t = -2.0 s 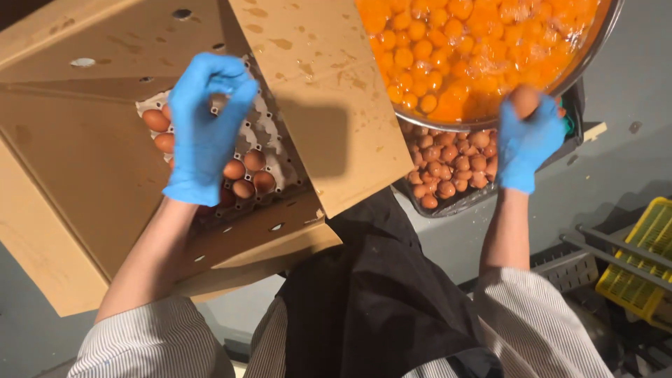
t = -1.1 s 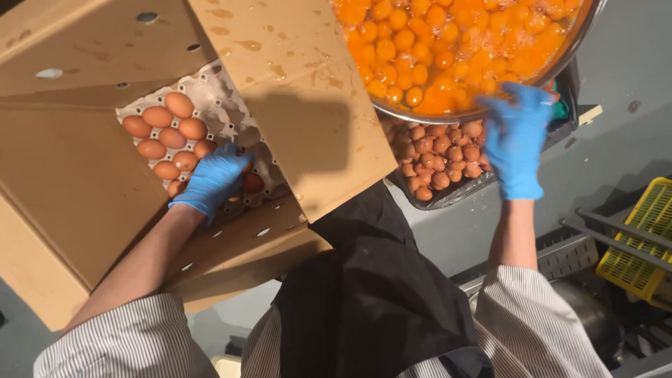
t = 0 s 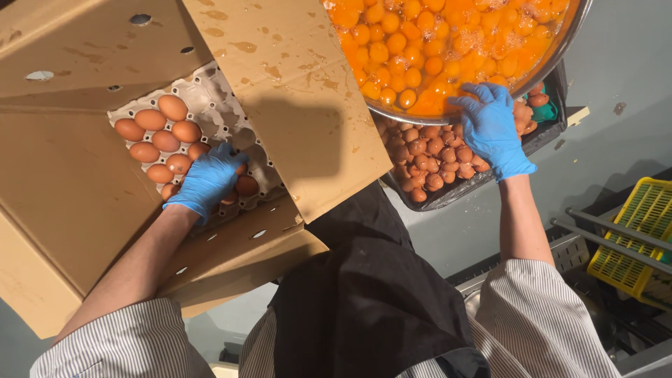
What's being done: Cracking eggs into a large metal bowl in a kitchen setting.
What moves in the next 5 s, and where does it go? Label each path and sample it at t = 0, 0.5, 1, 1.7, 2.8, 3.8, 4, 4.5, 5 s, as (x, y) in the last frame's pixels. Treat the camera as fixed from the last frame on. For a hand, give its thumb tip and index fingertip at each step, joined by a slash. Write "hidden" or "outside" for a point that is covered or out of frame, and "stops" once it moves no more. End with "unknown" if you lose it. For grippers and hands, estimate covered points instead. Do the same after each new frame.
brown egg: (239, 166) (240, 167) (240, 167) (238, 164) (538, 89) (609, 70) (585, 104) hidden hidden
brown egg: (172, 107) (172, 107) (172, 107) (172, 107) (172, 107) (181, 110) (177, 112) (465, 74) (282, 154)
left hand: (241, 160)/(238, 167) (240, 167)/(240, 173) (240, 169)/(242, 171) (244, 156)/(243, 165) (552, 113)/outside (180, 116)/(178, 105) (183, 126)/(177, 107) (468, 95)/(470, 36) (269, 182)/(259, 120)
right hand: (466, 116)/(452, 102) (460, 120)/(447, 112) (457, 123)/(441, 114) (463, 117)/(440, 100) (504, 74)/(539, 55) (602, 63)/(597, 57) (592, 99)/(591, 92) (454, 108)/(513, 42) (454, 29)/(465, 19)

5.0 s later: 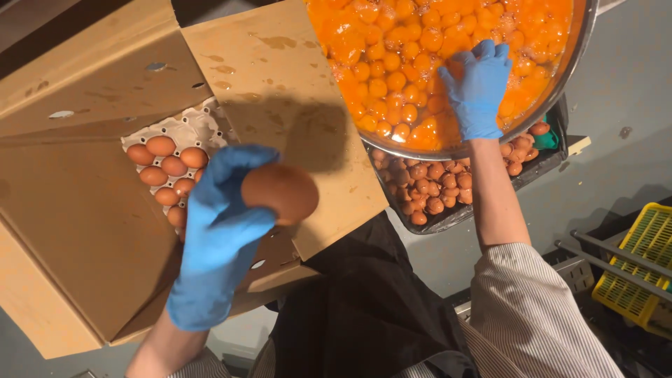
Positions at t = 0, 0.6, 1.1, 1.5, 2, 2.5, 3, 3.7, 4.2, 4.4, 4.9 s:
brown egg: (280, 193) (299, 205) (483, 144) (499, 140) (513, 70) hidden hidden hidden hidden hidden hidden
brown egg: (193, 158) (193, 158) (193, 158) (193, 158) (207, 156) (423, 172) (489, 115) hidden hidden hidden hidden
brown egg: (251, 216) (251, 216) (251, 216) (251, 216) (251, 216) (251, 216) (251, 216) (276, 149) (482, 133) (502, 94) (546, 84)
brown egg: (202, 176) (202, 176) (202, 176) (202, 176) (202, 176) (202, 176) (202, 176) (202, 176) (202, 176) (202, 176) (217, 182)
left hand: (268, 219)/(261, 163) (298, 231)/(291, 177) (495, 151)/(493, 103) (220, 144)/(206, 121) (201, 158)/(201, 149) (430, 208)/(437, 136) (254, 214)/(252, 207) (289, 177)/(286, 125) (180, 130)/(174, 127) (215, 171)/(212, 162) (229, 173)/(223, 164)
right hand: (446, 73)/(456, 64) (608, 84)/(622, 78) (442, 169)/(517, 106) (474, 141)/(496, 132) (495, 64)/(514, 53) (421, 173)/(476, 125) (467, 109)/(496, 102) (448, 164)/(537, 111) (461, 142)/(485, 137) (476, 99)/(503, 84) (523, 85)/(536, 66)

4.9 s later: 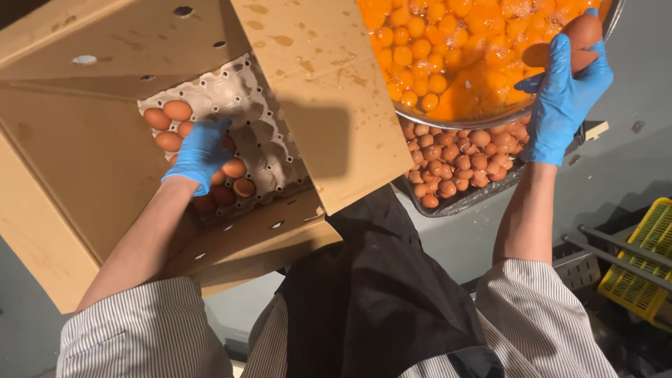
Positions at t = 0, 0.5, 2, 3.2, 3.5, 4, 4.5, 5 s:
brown egg: (581, 42) (581, 95) hidden hidden hidden hidden hidden hidden
brown egg: (225, 145) (168, 96) (511, 95) hidden hidden hidden hidden hidden
brown egg: (233, 168) (233, 168) (233, 168) (258, 88) (510, 100) (523, 45) hidden hidden
brown egg: (244, 188) (244, 188) (244, 188) (244, 188) (244, 188) (246, 189) (260, 88) (500, 121)
left hand: (235, 139)/(229, 130) (169, 116)/(137, 78) (512, 111)/(530, 34) (265, 120)/(248, 58) (438, 137)/(422, 30) (250, 198)/(248, 180) (277, 118)/(237, 41) (164, 45)/(165, 48)
right hand: (558, 41)/(572, 22) (556, 93)/(609, 84) (482, 98)/(512, 65) (506, 125)/(614, 87) (475, 96)/(512, 70) (501, 45)/(538, 19) (465, 121)/(593, 59) (482, 128)/(513, 109)

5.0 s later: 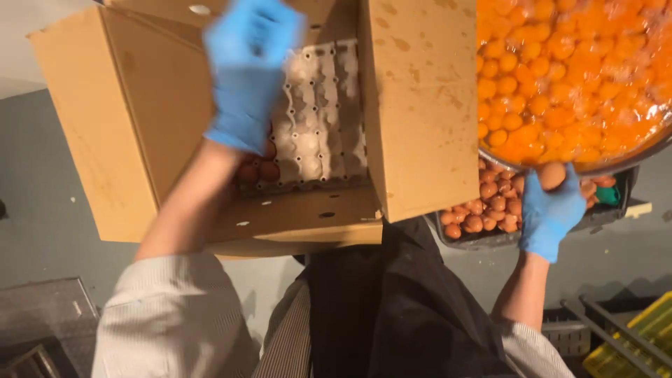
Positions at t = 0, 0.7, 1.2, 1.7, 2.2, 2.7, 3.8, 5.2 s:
brown egg: (552, 175) (586, 131) outside hidden hidden hidden hidden hidden
brown egg: hidden (251, 83) (256, 51) (583, 154) (579, 111) hidden hidden hidden
brown egg: (262, 103) (262, 103) (262, 103) (262, 103) (246, 107) (397, 62) (596, 87) hidden
brown egg: (264, 128) (264, 128) (264, 128) (264, 128) (264, 128) hidden hidden (601, 109)
left hand: (289, 19)/(290, 22) (246, 91)/(250, 84) (257, 72)/(245, 48) (523, 134)/(547, 55) (247, 92)/(235, 89) (391, 98)/(411, 42) (256, 132)/(250, 117) (260, 145)/(261, 133)
right hand: (531, 177)/(568, 167) (564, 128)/(588, 122) (658, 170)/(670, 170) (545, 145)/(582, 130) (558, 104)/(597, 92) (579, 176)/outside (583, 71)/(617, 61) (580, 94)/(608, 92)

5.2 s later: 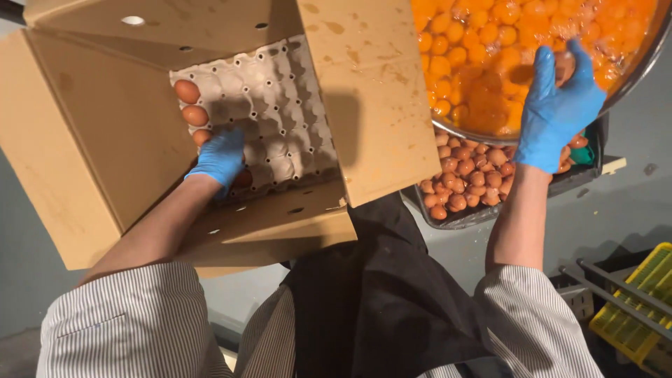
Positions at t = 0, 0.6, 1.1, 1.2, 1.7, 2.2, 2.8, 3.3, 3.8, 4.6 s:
brown egg: hidden (444, 107) (537, 100) (541, 83) hidden hidden hidden hidden hidden hidden
brown egg: (243, 178) (243, 178) (243, 178) (243, 170) (249, 104) (497, 131) (615, 100) hidden hidden hidden
brown egg: (187, 91) (187, 91) (187, 91) (187, 91) hidden hidden hidden (470, 116) (540, 95) (600, 138)
brown egg: (194, 114) (194, 114) (194, 114) (194, 114) (194, 114) (194, 114) (194, 114) (194, 114) (202, 103) (219, 76)
left hand: (236, 152)/(235, 139) (444, 138)/(465, 72) (255, 155)/(247, 145) (247, 180)/(239, 169) (245, 119)/(221, 113) (269, 92)/(243, 91) (188, 97)/(182, 91) (467, 153)/(479, 56) (211, 87)/(191, 86) (227, 98)/(217, 64)
right hand: (543, 56)/(570, 49) (442, 149)/(571, 64) (512, 96)/(545, 90) (519, 75)/(547, 75) (559, 145)/(651, 126) (484, 130)/(511, 121) (600, 72)/(595, 72) (454, 152)/(518, 103) (518, 88)/(554, 80) (588, 139)/(652, 121)

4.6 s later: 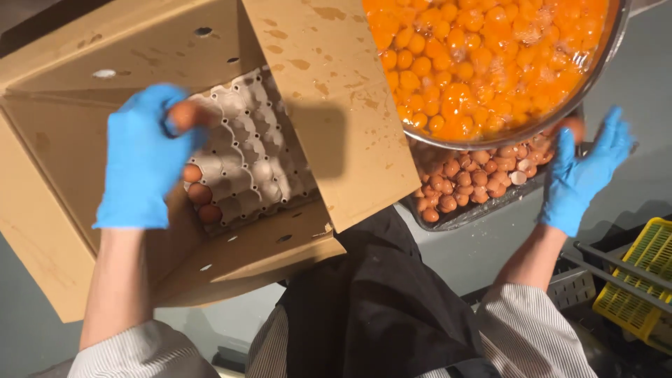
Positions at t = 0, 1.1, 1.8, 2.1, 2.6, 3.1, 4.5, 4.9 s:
brown egg: (187, 116) (545, 44) (549, 132) hidden hidden hidden hidden hidden
brown egg: (191, 172) hidden (303, 117) (498, 121) (525, 65) (584, 161) hidden hidden
brown egg: (200, 193) (200, 193) (200, 193) (200, 193) hidden hidden (540, 75) (573, 89)
left hand: (200, 132)/(186, 102) (191, 165)/(188, 159) (313, 144)/(307, 107) (393, 131)/(375, 72) (200, 179)/(194, 172) (203, 184)/(198, 177) (207, 216)/(205, 203) (215, 214)/(208, 196)
right hand: (560, 131)/(616, 110) (529, 29)/(550, 30) (490, 133)/(626, 89) (469, 116)/(498, 91) (509, 57)/(529, 42) (581, 145)/(583, 145) (522, 66)/(564, 44) (550, 79)/(568, 67)

